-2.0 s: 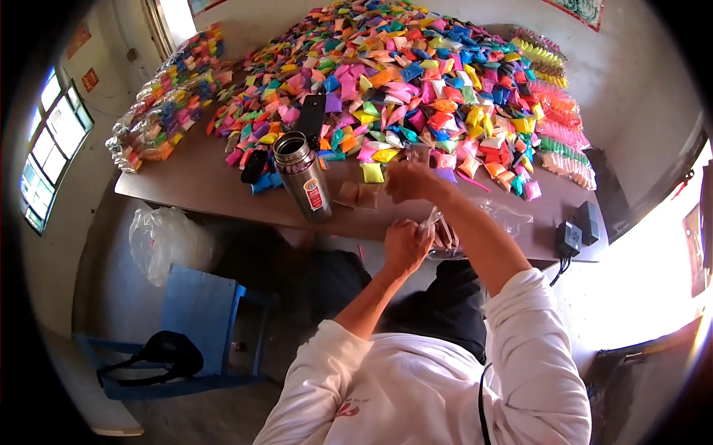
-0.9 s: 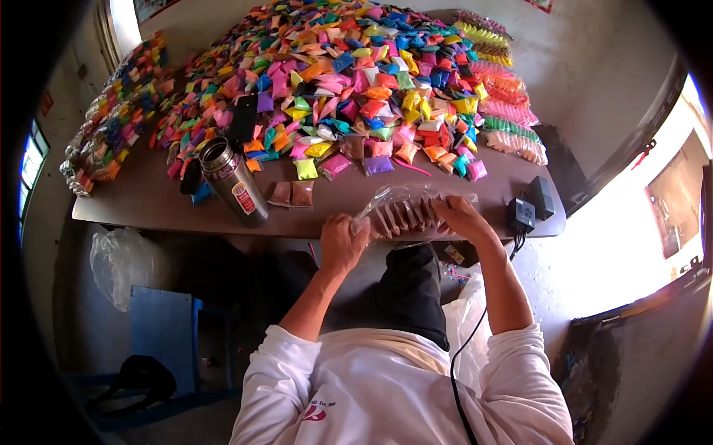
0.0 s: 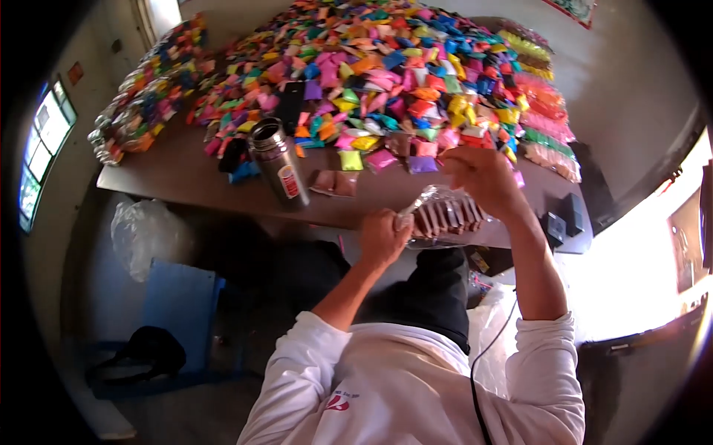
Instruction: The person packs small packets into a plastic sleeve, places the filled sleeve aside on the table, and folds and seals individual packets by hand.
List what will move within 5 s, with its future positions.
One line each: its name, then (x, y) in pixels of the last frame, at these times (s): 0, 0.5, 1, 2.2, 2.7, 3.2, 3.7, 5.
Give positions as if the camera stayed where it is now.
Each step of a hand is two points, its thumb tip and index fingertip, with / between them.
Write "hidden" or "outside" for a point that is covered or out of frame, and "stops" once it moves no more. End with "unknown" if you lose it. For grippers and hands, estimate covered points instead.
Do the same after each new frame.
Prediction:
pair of small brown packets: (334, 182) (326, 180) (320, 184) (513, 227) (503, 208) (499, 202) (497, 211) hidden
left hand: (411, 220)/(396, 225) (405, 222)/(401, 218) (412, 226)/(407, 219) (410, 221)/(399, 223) (409, 219)/(399, 220) (411, 220)/(397, 227) (411, 221)/(399, 225) (404, 202)/(397, 215)
right hand: (449, 163)/(446, 165) (340, 191)/(339, 180) (318, 184)/(325, 168) (514, 232)/(506, 224) (498, 209)/(503, 203) (496, 205)/(503, 197) (497, 211)/(500, 209) (485, 223)/(489, 201)

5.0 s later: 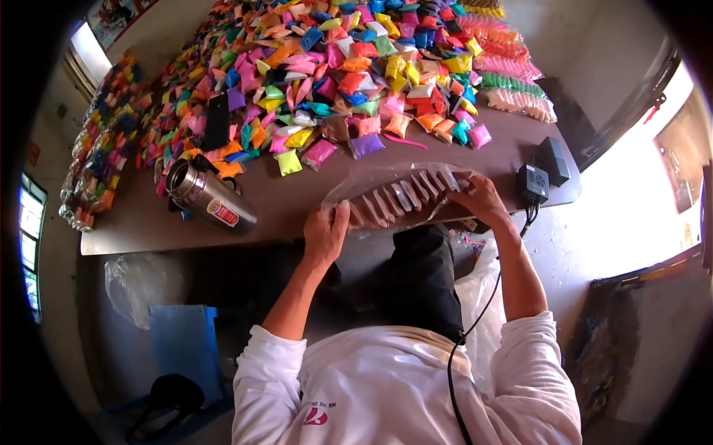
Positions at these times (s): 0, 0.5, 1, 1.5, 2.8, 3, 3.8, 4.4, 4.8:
clear plastic sleeve of brown packets: (397, 197) (390, 197) (391, 194) (385, 186) (377, 188) (373, 187) (383, 177) (384, 183) (381, 188)
left hand: (345, 201)/(344, 214) (331, 177)/(331, 204) (325, 173)/(327, 195) (318, 172)/(322, 193) (322, 174)/(325, 195) (319, 173)/(322, 194) (323, 180)/(326, 196) (323, 178)/(325, 198) (304, 178)/(308, 190)
right hand: (449, 197)/(450, 170) (446, 183)/(448, 178) (465, 159)/(463, 156) (439, 176)/(445, 175) (395, 196)/(391, 167) (396, 194)/(389, 170) (346, 211)/(340, 193) (420, 155)/(421, 138) (415, 192)/(409, 163)

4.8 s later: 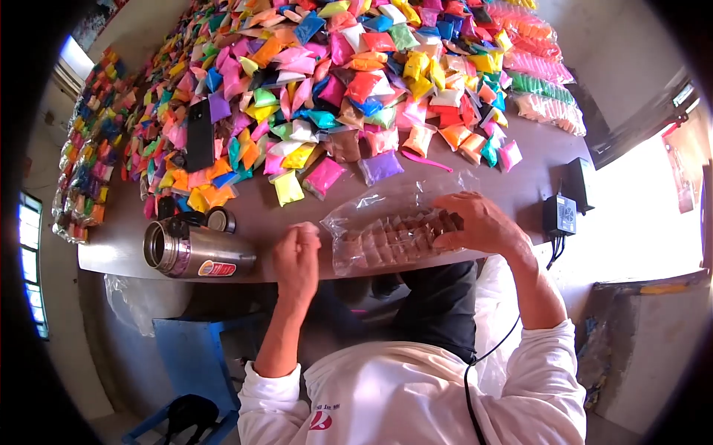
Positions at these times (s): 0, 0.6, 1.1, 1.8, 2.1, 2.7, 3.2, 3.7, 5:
clear plastic sleeve of brown packets: (401, 234) (415, 231) (408, 231) (423, 234) (418, 233) (402, 236) (404, 239) (406, 241) (403, 235)
left hand: (309, 225)/(314, 233) (401, 229)/(384, 235) (396, 226)/(380, 231) (396, 226)/(380, 235) (396, 226)/(380, 236) (388, 218)/(374, 233) (358, 211)/(354, 227) (375, 232)/(365, 235) (375, 217)/(362, 226)
right hand: (441, 242)/(435, 202) (437, 231)/(436, 217) (408, 236)/(401, 222) (462, 228)/(466, 208) (452, 220)/(454, 200) (405, 237)/(402, 226) (405, 235)/(404, 229) (412, 224)/(406, 211) (438, 221)/(440, 214)

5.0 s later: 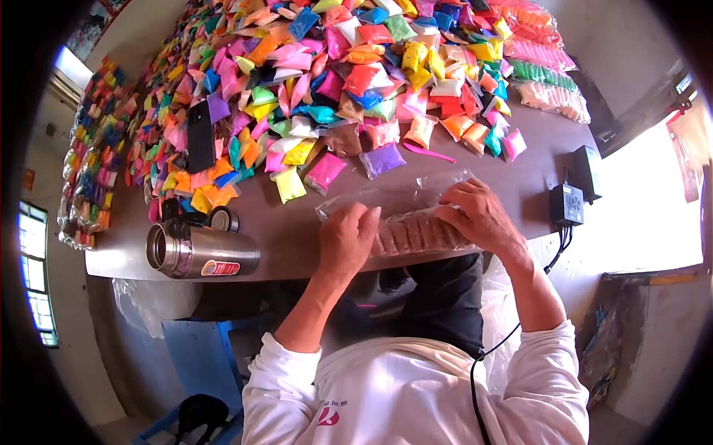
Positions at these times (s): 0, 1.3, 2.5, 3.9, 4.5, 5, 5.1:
clear plastic sleeve of brown packets: (407, 228) (401, 228) (400, 233) (400, 238) (395, 241) stops
left hand: (377, 211)/(365, 220) (391, 216)/(375, 224) (391, 221)/(373, 229) (394, 224)/(377, 233) (312, 229)/(317, 240) (317, 203)/(326, 219) (324, 202)/(329, 219)
right hand: (441, 213)/(443, 206) (412, 219)/(413, 216) (405, 219)/(404, 219) (405, 223)/(407, 216) (405, 231)/(406, 226) stops

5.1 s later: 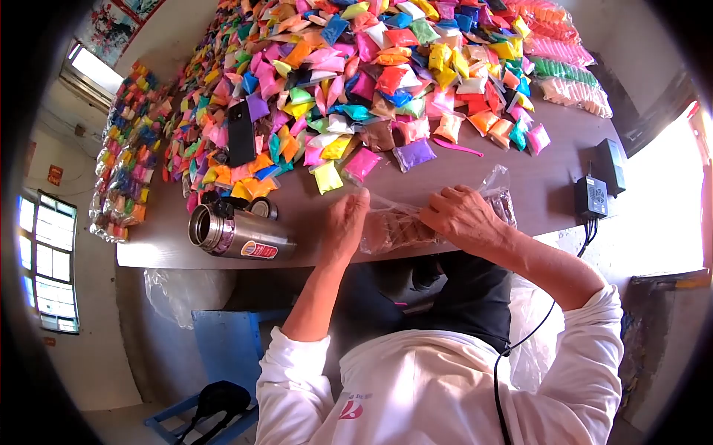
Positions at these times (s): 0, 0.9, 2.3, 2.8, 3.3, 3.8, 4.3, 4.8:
clear plastic sleeve of brown packets: (422, 225) (423, 226) (434, 221) (431, 219) (432, 217) stops
left hand: (360, 190)/(364, 207) (350, 189)/(358, 202) (357, 227)/(355, 223) (356, 226)/(355, 225) (357, 226)/(355, 226) (358, 225)/(357, 225) stops
right hand: (435, 220)/(432, 215) (437, 222)/(434, 217) (517, 165)/(519, 185) (497, 164)/(499, 184) (505, 178)/(504, 183) (506, 182)/(504, 183) (507, 188)/(502, 183) (504, 191)/(503, 186)

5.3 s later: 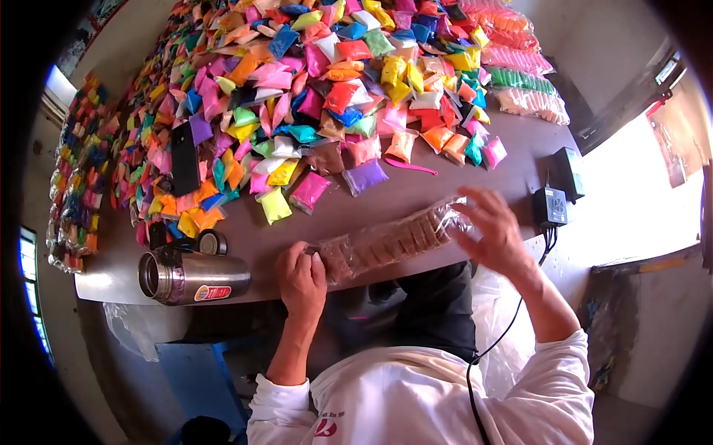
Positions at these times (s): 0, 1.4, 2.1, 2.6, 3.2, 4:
clear plastic sleeve of brown packets: (390, 241) (417, 206) (563, 121) (535, 125) (543, 126) (544, 128)
right hand: (460, 228)/(457, 208) (430, 212)/(427, 199) (568, 120)/(563, 123) (543, 124)/(540, 130) (532, 121)/(549, 129) (492, 162)/(492, 156)

